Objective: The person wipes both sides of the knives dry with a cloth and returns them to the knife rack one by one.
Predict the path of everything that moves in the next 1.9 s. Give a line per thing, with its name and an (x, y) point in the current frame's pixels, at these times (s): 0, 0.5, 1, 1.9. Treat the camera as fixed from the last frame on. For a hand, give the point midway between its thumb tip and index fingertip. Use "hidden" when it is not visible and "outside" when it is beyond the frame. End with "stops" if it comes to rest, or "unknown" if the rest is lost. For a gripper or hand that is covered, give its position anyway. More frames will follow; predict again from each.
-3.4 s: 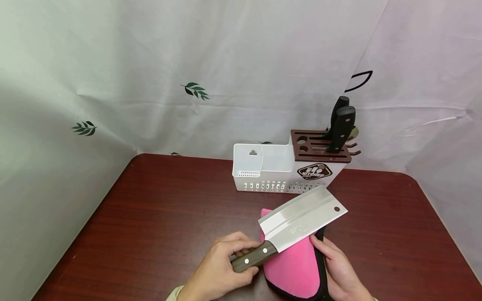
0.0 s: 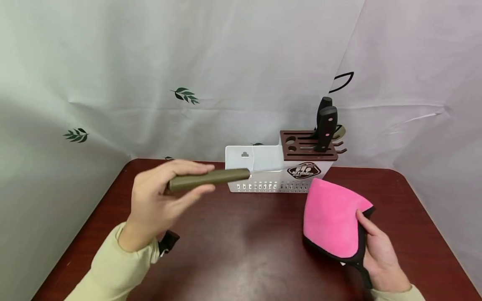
cleaver with wooden handle: (245, 174) (254, 150) (266, 140) (299, 129)
left hand: (205, 181) (213, 144) (229, 128) (293, 96)

